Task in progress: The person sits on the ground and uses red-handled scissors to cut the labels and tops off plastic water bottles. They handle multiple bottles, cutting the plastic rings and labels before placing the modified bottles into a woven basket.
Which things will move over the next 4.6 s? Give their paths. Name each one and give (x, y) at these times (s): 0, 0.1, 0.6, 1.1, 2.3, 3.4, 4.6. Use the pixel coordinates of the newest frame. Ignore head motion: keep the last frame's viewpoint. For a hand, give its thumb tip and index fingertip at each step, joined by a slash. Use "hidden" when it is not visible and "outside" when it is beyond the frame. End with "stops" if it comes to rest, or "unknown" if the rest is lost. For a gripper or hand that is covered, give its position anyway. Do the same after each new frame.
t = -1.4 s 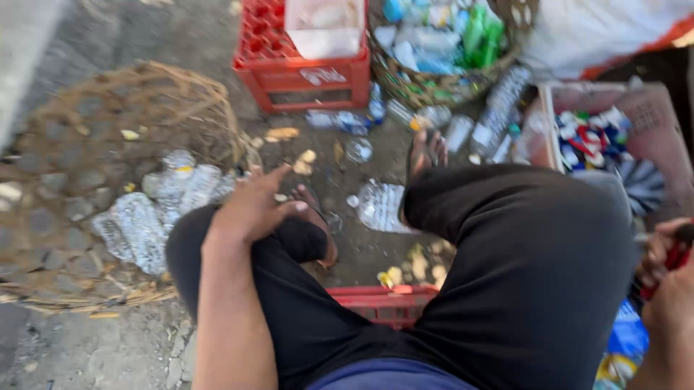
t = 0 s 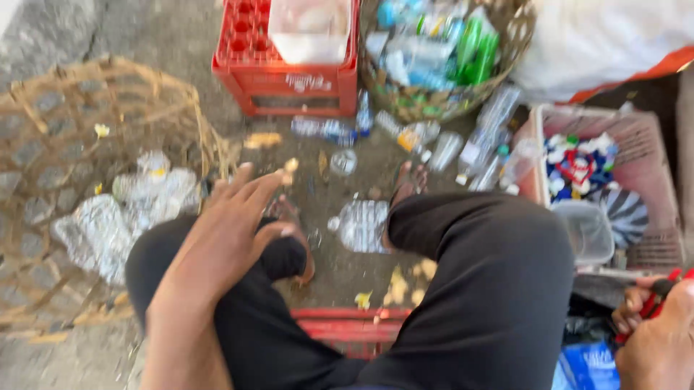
red-handled scissors: (664, 292) (660, 285) (655, 273) hidden outside outside (662, 268)
left hand: (286, 224)/(282, 170) (268, 236)/(260, 170) (200, 170)/(159, 119) (217, 233)/(200, 196) (200, 217)/(186, 194) (163, 237)/(143, 219) (142, 280)/(103, 268)
right hand: (690, 276)/(653, 277) (686, 269)/(655, 271) (684, 267)/(640, 267) (681, 283)/(653, 281) outside/(677, 297) outside (664, 238)/(657, 266)

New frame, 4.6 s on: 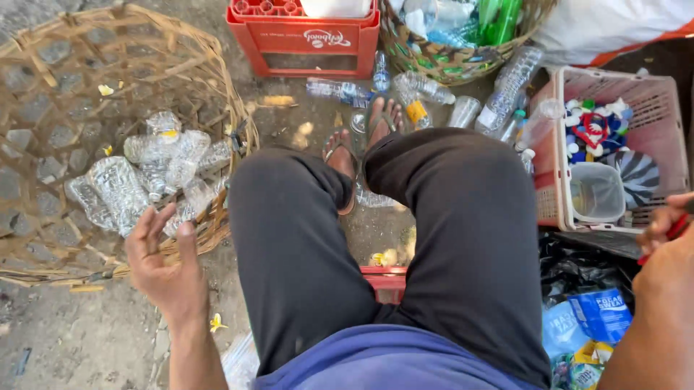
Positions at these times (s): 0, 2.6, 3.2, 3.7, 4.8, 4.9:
large clear plastic bottle: (373, 193) (393, 191) (410, 190) (434, 172) (417, 195) (406, 194)
red-handled scissors: (672, 232) (677, 315) (681, 180) (567, 161) (526, 150) (528, 155)
left hand: (187, 222)/(150, 208) (375, 186)/(367, 154) (388, 167)/(390, 165) (409, 130)/(397, 134) (390, 202)/(372, 186) (379, 189)/(363, 179)
right hand: (676, 204)/(668, 230) outside (686, 182)/(654, 191) (511, 178)/(538, 166) (468, 188)/(502, 163) (472, 190)/(509, 168)

